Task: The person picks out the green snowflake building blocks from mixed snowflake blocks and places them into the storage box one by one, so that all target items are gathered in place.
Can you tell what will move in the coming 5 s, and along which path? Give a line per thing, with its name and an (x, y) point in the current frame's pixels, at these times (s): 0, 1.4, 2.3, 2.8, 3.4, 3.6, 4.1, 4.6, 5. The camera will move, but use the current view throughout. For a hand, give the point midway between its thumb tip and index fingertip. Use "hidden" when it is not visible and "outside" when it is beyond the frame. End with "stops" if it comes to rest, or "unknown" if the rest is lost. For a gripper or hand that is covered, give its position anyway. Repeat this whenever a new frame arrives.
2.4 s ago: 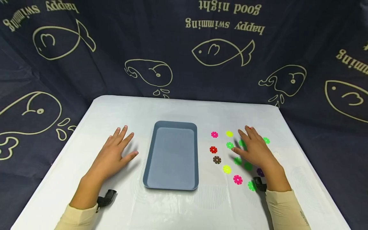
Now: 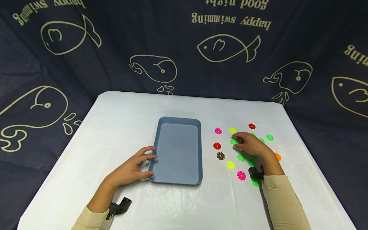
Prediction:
green snowflake block: (233, 142) (233, 142) (234, 142) (233, 142) (228, 136) (223, 132) (211, 123) (199, 120) (190, 119)
right hand: (234, 143) (235, 143) (234, 144) (234, 143) (229, 137) (224, 133) (211, 124) (199, 121) (190, 121)

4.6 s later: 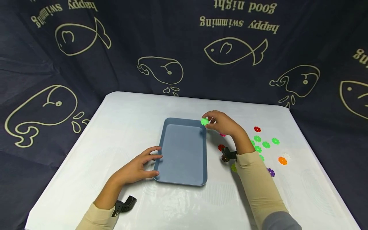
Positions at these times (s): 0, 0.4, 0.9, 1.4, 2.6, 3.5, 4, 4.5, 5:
green snowflake block: (205, 121) (197, 120) (189, 120) (180, 121) (172, 128) (171, 131) stops
right hand: (205, 123) (196, 122) (188, 122) (179, 123) (170, 129) (171, 132) stops

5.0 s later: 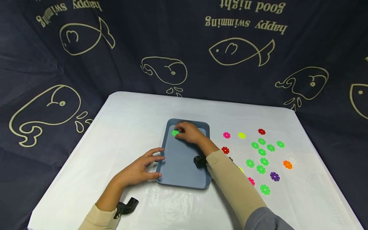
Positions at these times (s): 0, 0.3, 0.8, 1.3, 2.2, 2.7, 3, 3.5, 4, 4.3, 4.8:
right hand: (175, 133) (176, 132) (177, 129) (181, 128) (205, 131) (230, 138) (242, 144) (253, 154) (258, 162) (261, 169) (267, 179)

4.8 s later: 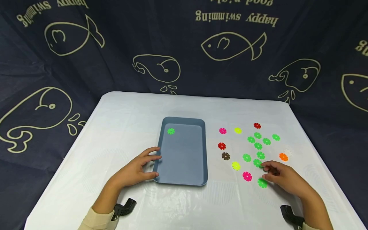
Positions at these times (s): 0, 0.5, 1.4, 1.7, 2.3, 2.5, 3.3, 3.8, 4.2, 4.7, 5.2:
green snowflake block: (262, 183) (262, 183) (262, 181) (262, 180) (264, 177) (263, 176) (264, 176) (262, 169) (256, 159) (249, 152) (242, 148)
right hand: (262, 173) (263, 176) (264, 182) (264, 181) (265, 180) (263, 178) (262, 177) (261, 172) (256, 163) (248, 154) (242, 151)

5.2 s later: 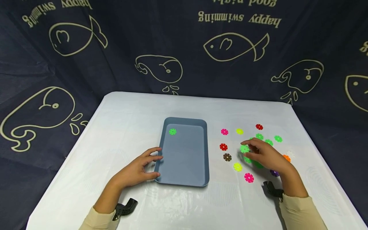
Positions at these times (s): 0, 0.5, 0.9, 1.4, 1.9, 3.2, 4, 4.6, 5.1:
green snowflake block: (244, 149) (238, 143) (226, 136) (212, 132) (200, 127) (174, 130) (171, 138) stops
right hand: (244, 152) (238, 146) (227, 139) (212, 134) (200, 130) (172, 131) (170, 141) stops

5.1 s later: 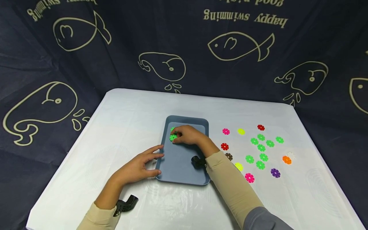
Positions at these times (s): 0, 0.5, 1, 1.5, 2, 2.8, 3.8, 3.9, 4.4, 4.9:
right hand: (171, 140) (171, 140) (172, 139) (173, 137) (172, 135) (193, 135) (251, 153) (254, 155) (262, 164) (261, 167)

